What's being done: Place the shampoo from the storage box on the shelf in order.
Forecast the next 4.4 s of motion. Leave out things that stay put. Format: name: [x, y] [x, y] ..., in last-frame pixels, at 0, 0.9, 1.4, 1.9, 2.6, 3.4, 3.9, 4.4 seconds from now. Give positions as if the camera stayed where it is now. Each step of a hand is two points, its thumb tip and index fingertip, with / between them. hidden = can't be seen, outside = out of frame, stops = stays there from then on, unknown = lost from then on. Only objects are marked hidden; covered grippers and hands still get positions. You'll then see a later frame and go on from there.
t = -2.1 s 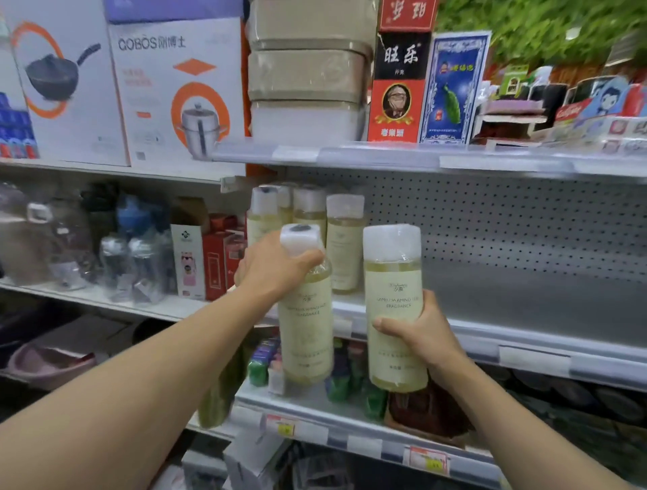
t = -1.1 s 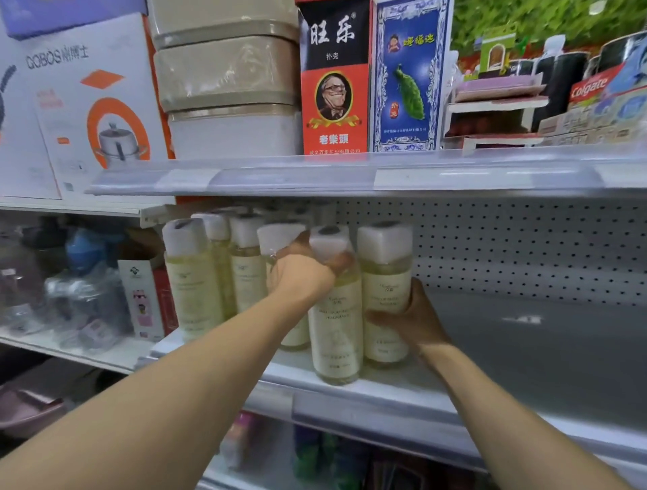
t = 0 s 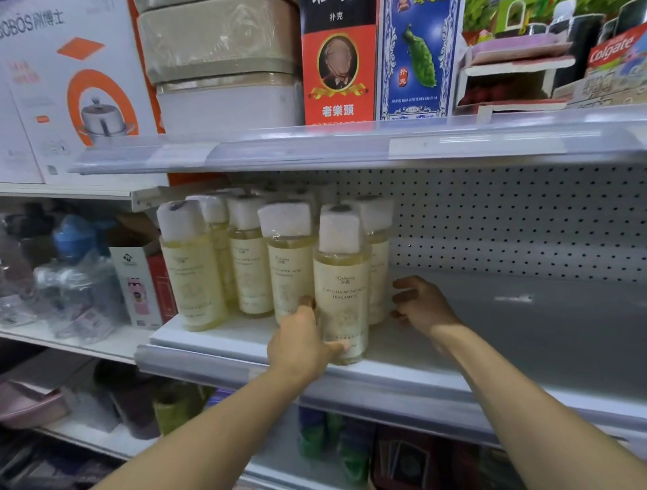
yellow shampoo bottle with white cap: [342, 286] [354, 259] [352, 252] [351, 252] [332, 264] hidden hidden hidden
yellow shampoo bottle with white cap: [377, 261] [378, 241] [376, 235] [374, 237] hidden hidden hidden hidden
left hand: [350, 341]/[319, 313] [358, 306]/[329, 287] [351, 296]/[328, 276] [355, 310]/[326, 285] [287, 415]/[290, 365] outside outside outside
right hand: [400, 303]/[391, 287] [395, 297]/[378, 263] [396, 291]/[380, 256] [389, 305]/[389, 269] [383, 418]/[364, 347] outside outside outside

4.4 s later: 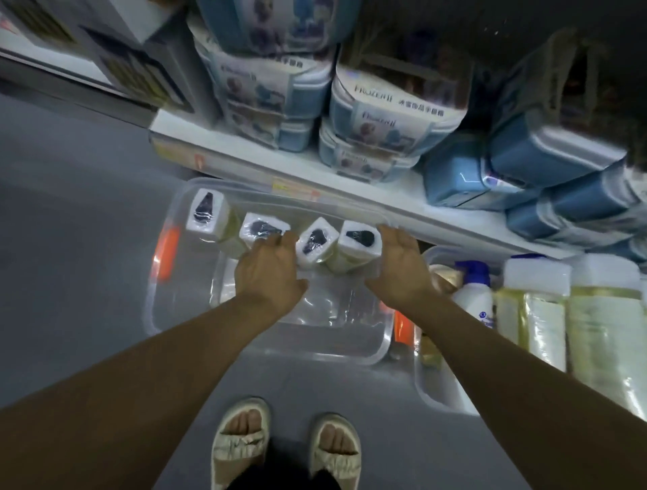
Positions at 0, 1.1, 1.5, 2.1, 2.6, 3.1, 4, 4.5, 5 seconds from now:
yellow shampoo bottle with white cap: [354, 249] [393, 242] [372, 241] [240, 261] [242, 267] [251, 265] [125, 146] hidden hidden
yellow shampoo bottle with white cap: [316, 245] [316, 245] [316, 245] [316, 245] [319, 253] [334, 245] [427, 112] hidden hidden
left hand: [307, 275]/[292, 237] [353, 270]/[335, 215] [376, 282]/[363, 225] [268, 281]/[243, 243] [268, 283]/[244, 249] [271, 285]/[249, 249] [238, 246]/[180, 149] unknown
right hand: [364, 277]/[376, 226] [414, 221]/[427, 198] [431, 191]/[393, 166] [331, 265]/[318, 211] [311, 270]/[331, 236] [328, 236]/[342, 222] unknown

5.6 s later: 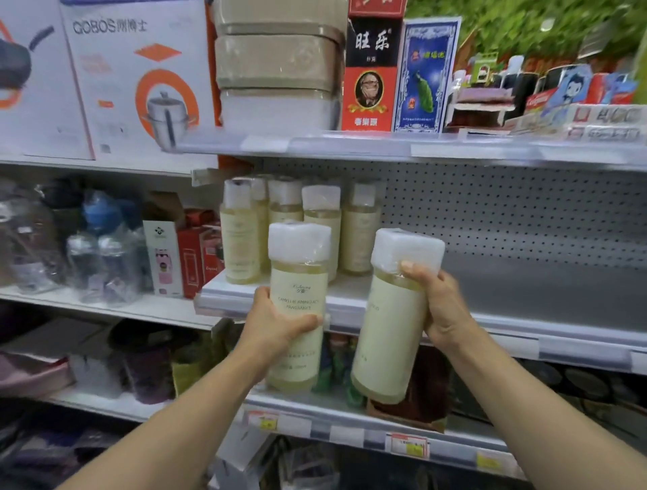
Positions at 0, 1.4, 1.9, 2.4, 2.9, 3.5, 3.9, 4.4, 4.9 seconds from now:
yellow shampoo bottle with white cap: [297, 306] [288, 234] [287, 233] [287, 233] [287, 233] [287, 233] [287, 233] [287, 233] hidden
yellow shampoo bottle with white cap: [394, 316] [380, 256] [380, 245] [373, 234] [355, 238] [361, 235] [360, 234] [360, 234] hidden
left hand: [320, 318]/[288, 290] [305, 249]/[287, 241] [331, 278]/[309, 253] [379, 290]/[358, 258] [371, 281]/[334, 262] [362, 282]/[334, 258] [356, 288]/[334, 267] [318, 400]/[301, 374] outside
right hand: [401, 269]/[393, 264] [387, 221]/[368, 226] [393, 208]/[366, 214] [386, 199]/[362, 205] [379, 234]/[371, 230] [387, 267]/[365, 249] [385, 286]/[383, 256] [342, 409]/[346, 362] outside

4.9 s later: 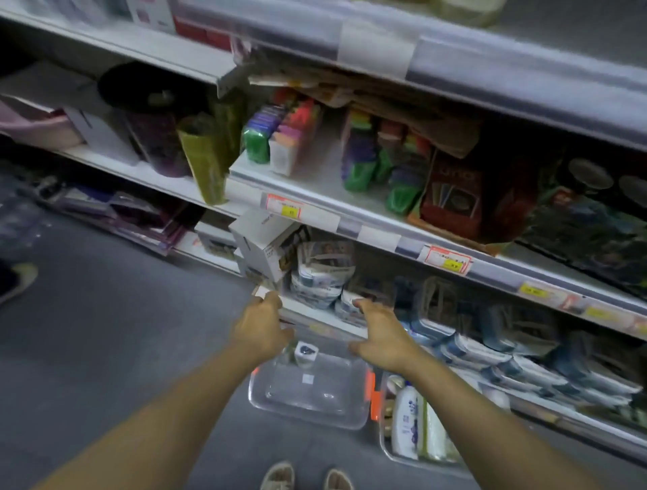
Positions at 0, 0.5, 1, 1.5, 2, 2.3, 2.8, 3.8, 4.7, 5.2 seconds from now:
yellow shampoo bottle with white cap: [305, 355] [305, 355] [305, 355] [301, 358] [303, 363] [298, 356] [299, 353] [308, 360] [315, 362] [320, 361]
left hand: [292, 329]/[278, 305] [303, 380]/[286, 362] [295, 379]/[282, 364] [294, 377]/[284, 363] [304, 382]/[291, 361] [309, 375]/[290, 357] [310, 371]/[291, 351] [315, 384]/[298, 361] [293, 348]/[281, 343] [290, 343]/[280, 340]
right hand: [342, 342]/[353, 298] [335, 379]/[337, 348] [309, 374]/[319, 344] [301, 357]/[308, 345] [308, 341]/[313, 337] [299, 332]/[304, 330] [307, 323]/[303, 322] [306, 350]/[309, 343] [311, 357]/[324, 343] [316, 353]/[329, 340]

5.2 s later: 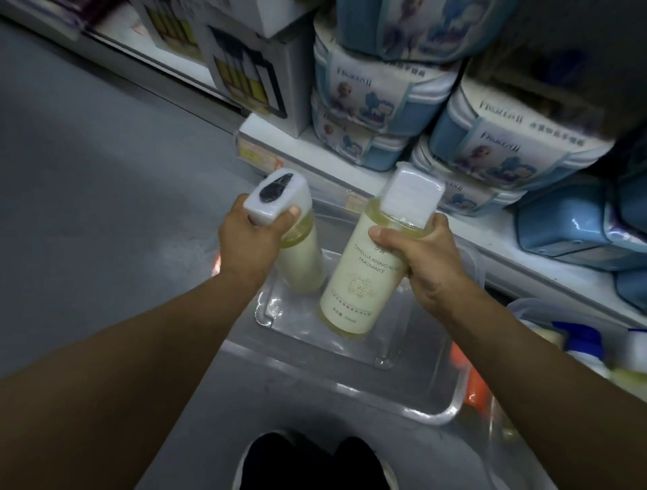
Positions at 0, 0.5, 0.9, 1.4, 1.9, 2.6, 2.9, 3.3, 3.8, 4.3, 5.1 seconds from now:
yellow shampoo bottle with white cap: [290, 232] [242, 73] hidden hidden hidden hidden hidden hidden hidden hidden hidden
left hand: [296, 206]/[274, 197] outside unknown
right hand: [363, 235]/[401, 211] outside unknown

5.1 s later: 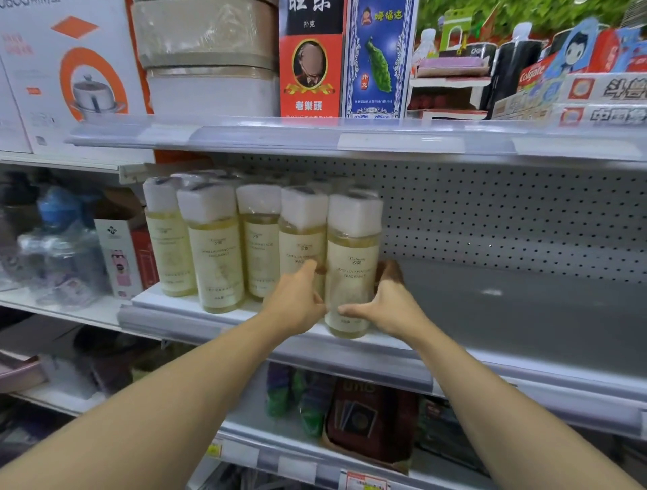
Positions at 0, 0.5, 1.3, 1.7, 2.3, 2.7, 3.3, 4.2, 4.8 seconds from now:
yellow shampoo bottle with white cap: [352, 265] [352, 259] [361, 249] [361, 249] hidden hidden hidden hidden hidden
left hand: [327, 305]/[323, 271] [312, 315]/[309, 296] [305, 441]/[301, 418] outside outside outside outside outside outside
right hand: [336, 306]/[369, 275] [339, 301]/[367, 272] [340, 463]/[357, 391] outside outside outside outside outside outside

